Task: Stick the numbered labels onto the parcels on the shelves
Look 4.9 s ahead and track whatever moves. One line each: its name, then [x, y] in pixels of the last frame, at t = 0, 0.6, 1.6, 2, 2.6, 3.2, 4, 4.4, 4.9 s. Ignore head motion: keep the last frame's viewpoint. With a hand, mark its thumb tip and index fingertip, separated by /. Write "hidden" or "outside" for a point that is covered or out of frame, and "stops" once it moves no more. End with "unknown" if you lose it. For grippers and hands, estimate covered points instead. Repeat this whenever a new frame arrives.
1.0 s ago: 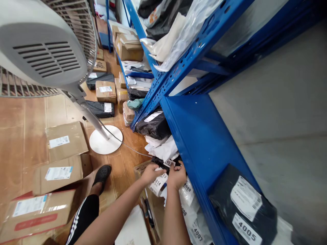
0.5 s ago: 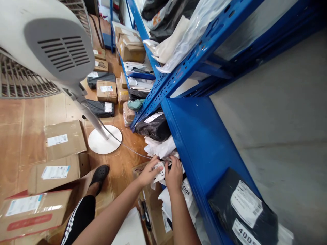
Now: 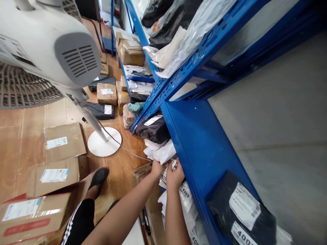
strip of numbered labels on backing paper: [163, 180] [160, 182] [162, 167] [162, 172] [149, 155] [152, 161] [146, 162] [132, 155] [138, 144]
left hand: [171, 159]/[166, 149] [171, 166]/[168, 163] [165, 153]/[162, 160] [166, 157]/[162, 164] [155, 147]/[154, 151] [155, 144]/[154, 148] [156, 149]/[153, 152] [137, 142]/[133, 151] [139, 126]/[144, 131]
right hand: [172, 161]/[174, 158] [174, 163]/[172, 160] [167, 158]/[168, 159] [171, 158]/[170, 160] [156, 152]/[151, 147] [160, 146]/[161, 147] [161, 149]/[160, 148] [153, 150]/[152, 148] [149, 129]/[149, 132]

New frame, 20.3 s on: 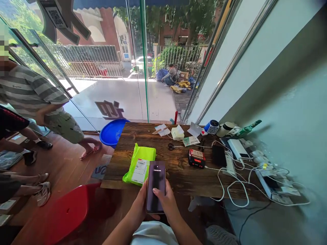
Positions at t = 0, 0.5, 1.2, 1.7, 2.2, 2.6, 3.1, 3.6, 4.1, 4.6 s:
black smartphone: [156, 186] [144, 187] [143, 187] [145, 186] [145, 185] [144, 186] [145, 186] [145, 186] [136, 183] [136, 182]
right hand: [154, 188]/[156, 178] [148, 192]/[148, 177] [154, 180]/[151, 178] [154, 182]/[150, 176] [146, 188]/[151, 177] [150, 185]/[150, 178] [153, 183]/[151, 179] [155, 179]/[150, 178] [147, 176]/[142, 177] [146, 175]/[141, 176]

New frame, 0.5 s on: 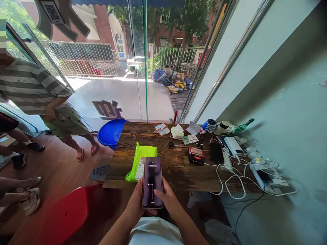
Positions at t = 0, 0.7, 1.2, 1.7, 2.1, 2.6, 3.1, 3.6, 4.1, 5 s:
black smartphone: [153, 183] [151, 183] [152, 182] [152, 181] [151, 182] [152, 182] [152, 182] [142, 180] [141, 179] [149, 181]
right hand: [156, 188]/[153, 174] [160, 176]/[156, 175] [161, 178]/[155, 172] [152, 184]/[156, 173] [157, 181]/[155, 175] [159, 179]/[156, 176] [162, 176]/[155, 175] [152, 173]/[146, 174] [151, 172]/[145, 174] [157, 161]/[151, 166]

